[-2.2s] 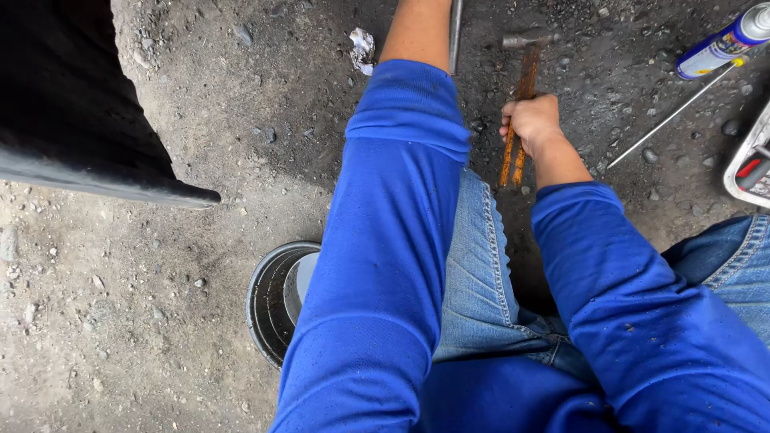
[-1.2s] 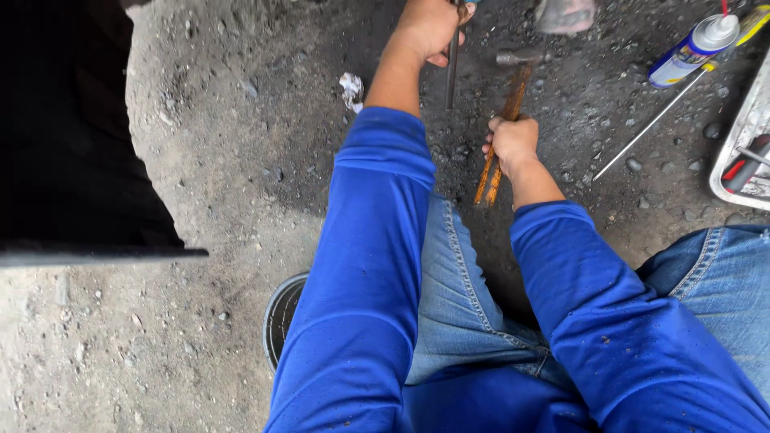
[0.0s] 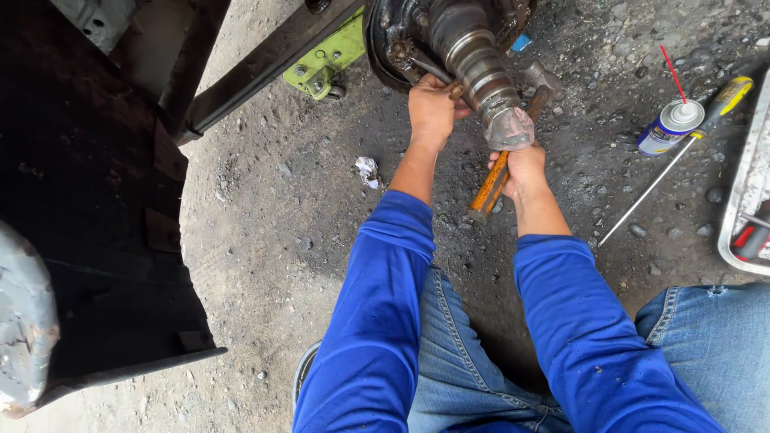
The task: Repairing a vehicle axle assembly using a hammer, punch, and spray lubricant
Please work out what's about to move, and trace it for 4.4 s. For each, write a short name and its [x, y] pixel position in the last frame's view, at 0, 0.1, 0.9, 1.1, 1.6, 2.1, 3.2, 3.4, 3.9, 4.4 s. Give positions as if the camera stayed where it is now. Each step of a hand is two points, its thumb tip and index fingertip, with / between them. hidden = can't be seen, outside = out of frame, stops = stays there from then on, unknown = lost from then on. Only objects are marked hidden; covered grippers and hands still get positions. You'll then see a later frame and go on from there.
hammer with orange wooden handle: [514, 142] [514, 142] [519, 170] [525, 186] [520, 195] [491, 209] [507, 209] [502, 222] stops
left hand: [463, 82]/[454, 88] [465, 83]/[457, 86] [466, 85]/[468, 102] [466, 88]/[472, 99] [480, 84]/[477, 94] [467, 85]/[474, 96] [467, 86]/[478, 90] [471, 84]/[481, 94] [472, 88]/[480, 93] [467, 92]/[477, 92]
right hand: [506, 137]/[506, 135] [506, 138]/[505, 134] [515, 153]/[519, 154] [513, 176]/[518, 175] [507, 178]/[509, 179] [475, 186]/[478, 191] [492, 190]/[496, 191] [485, 202]/[489, 201] stops

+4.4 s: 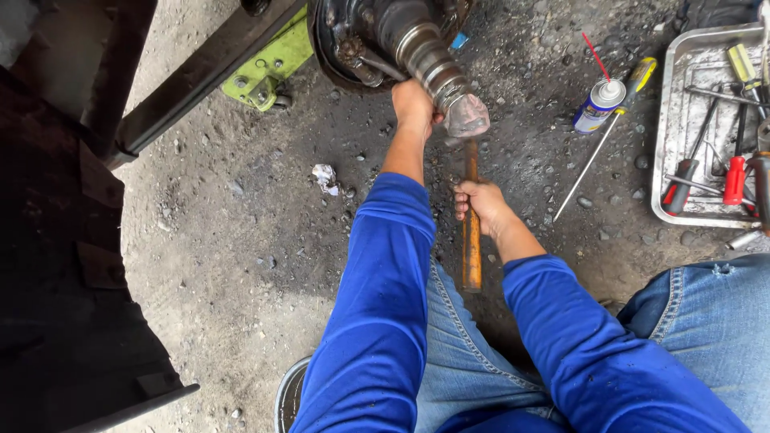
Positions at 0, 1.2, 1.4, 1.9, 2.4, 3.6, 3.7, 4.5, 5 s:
left hand: [423, 88]/[432, 87] [428, 92]/[443, 94] [428, 87]/[441, 92] [424, 92]/[439, 91] [428, 87]/[435, 90] [426, 87]/[439, 90] [427, 90]/[439, 91] [426, 92]/[441, 88] [433, 89]/[444, 104]

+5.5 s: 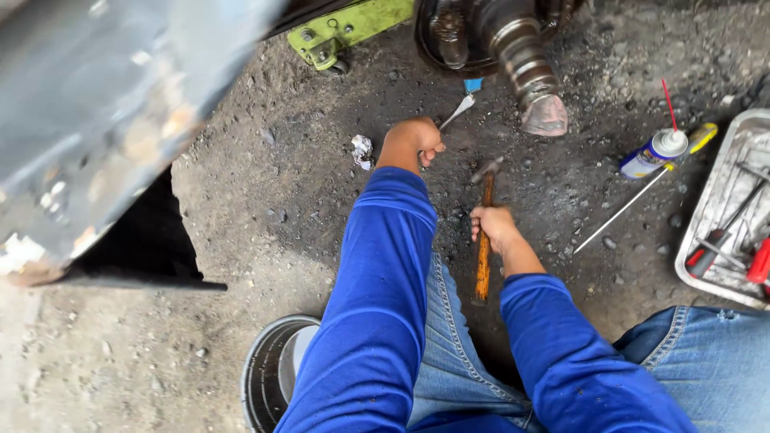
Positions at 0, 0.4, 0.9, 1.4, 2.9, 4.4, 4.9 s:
hammer with orange wooden handle: [486, 229] [482, 239] [478, 242] [473, 243] [434, 215] [429, 210] [436, 245]
steel punch with flat tip: [440, 127] [402, 100] [408, 92] [415, 82] [418, 74] [412, 78] [414, 82]
left hand: [442, 147]/[434, 158] [399, 109]/[400, 119] [421, 89]/[414, 94] [419, 84]/[420, 98] [432, 75]/[430, 85] [428, 80]/[426, 94] [426, 84]/[423, 94]
right hand: [473, 214]/[471, 217] [468, 227]/[468, 232] [466, 232]/[465, 238] [462, 235]/[466, 235] [415, 201]/[418, 201] [412, 203]/[415, 200] [418, 232]/[422, 237]

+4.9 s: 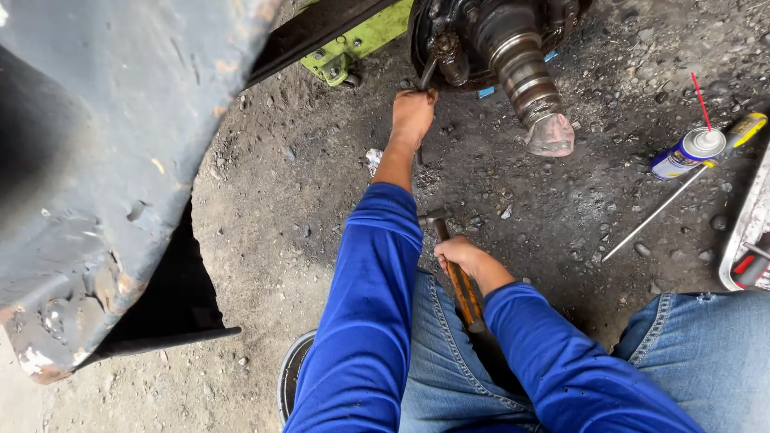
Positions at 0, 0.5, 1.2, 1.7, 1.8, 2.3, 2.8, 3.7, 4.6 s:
hammer with orange wooden handle: [454, 265] [449, 246] [445, 240] [442, 254] [445, 233] [455, 257] [453, 254] [448, 274] [463, 250]
steel punch with flat tip: [420, 100] [418, 101] [418, 100] [421, 109] [423, 74] [420, 100] [418, 99] [420, 102] [410, 140]
left hand: [432, 101]/[430, 110] [434, 96]/[433, 106] [434, 100]/[433, 111] [438, 103]/[434, 111] [432, 96]/[431, 104] [432, 101]/[432, 111] [434, 94]/[433, 105] [432, 96]/[432, 112] [429, 126]/[426, 136]
right hand: [434, 252]/[438, 257] [430, 235]/[432, 235] [426, 226]/[429, 222] [425, 232]/[427, 237] [421, 223]/[424, 233] [435, 242]/[437, 243] [435, 238]/[437, 237] [425, 257]/[431, 263] [448, 237]/[453, 236]

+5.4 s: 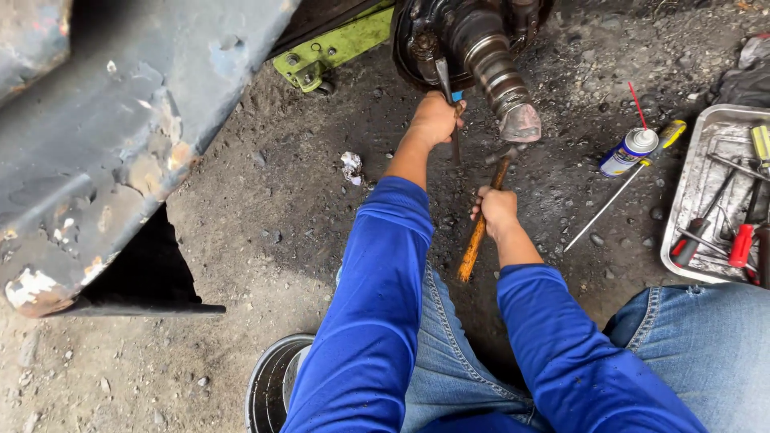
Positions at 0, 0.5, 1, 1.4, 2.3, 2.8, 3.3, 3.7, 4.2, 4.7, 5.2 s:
hammer with orange wooden handle: [485, 212] [489, 186] [497, 174] [497, 169] [495, 206] [490, 214] [488, 221] [486, 210] [486, 211] [490, 212] [487, 218]
steel punch with flat tip: [452, 111] [462, 96] [467, 89] [467, 88] [475, 84] [473, 90] [470, 86] stops
left hand: [468, 103]/[461, 119] [476, 90]/[474, 99] [479, 82]/[475, 91] [491, 88]/[484, 101] [490, 83]/[494, 97] [491, 86]/[491, 102] [481, 90]/[477, 101] [476, 86]/[472, 95] [476, 85]/[478, 97] [477, 85]/[476, 97] [473, 92]/[477, 91]
right hand: [481, 190]/[477, 195] [494, 146]/[495, 149] [497, 145]/[499, 144] [492, 140]/[495, 138] [493, 181]/[493, 184] [480, 185]/[483, 185] [480, 199]/[482, 200] [476, 184]/[479, 184] [478, 184]/[482, 184] [480, 187]/[483, 189] [482, 197]/[483, 199]

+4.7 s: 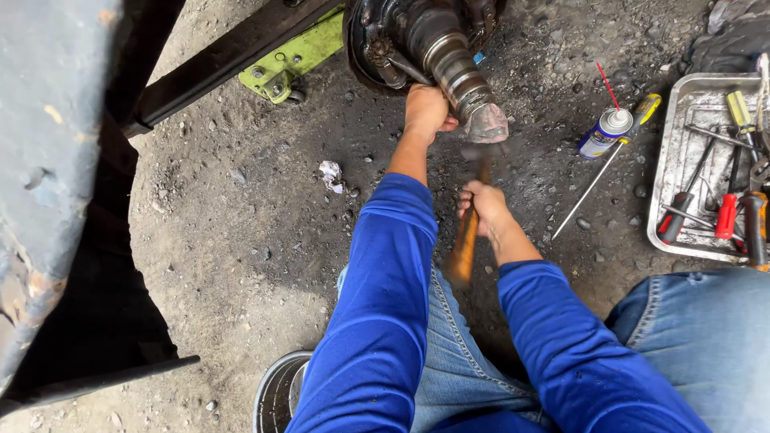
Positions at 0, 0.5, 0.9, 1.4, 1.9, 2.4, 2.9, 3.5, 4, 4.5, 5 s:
hammer with orange wooden handle: [473, 212] [471, 217] [473, 210] [470, 210] [482, 204] [474, 211] [430, 207] [370, 199] [403, 327] outside outside
steel punch with flat tip: [433, 87] [432, 86] [433, 88] [433, 85] [433, 79] [425, 146] [421, 134] [363, 161] [379, 262] [323, 422] outside
left hand: [442, 86]/[443, 97] [438, 94]/[443, 92] [442, 91]/[444, 91] [438, 94]/[442, 90] [440, 89]/[445, 96] [442, 155]/[435, 167] [438, 142]/[422, 150] [389, 171]/[382, 177] [393, 247]/[390, 250] [360, 403]/[363, 422] outside
right hand: [460, 187]/[463, 189] [463, 197]/[464, 199] [467, 190]/[472, 190] [463, 190]/[468, 186] [475, 188]/[476, 189] [466, 192]/[464, 198] [423, 185]/[430, 175] [566, 138]/[572, 142] [612, 192]/[609, 190] [740, 93]/[767, 75] [591, 133]/[631, 109]

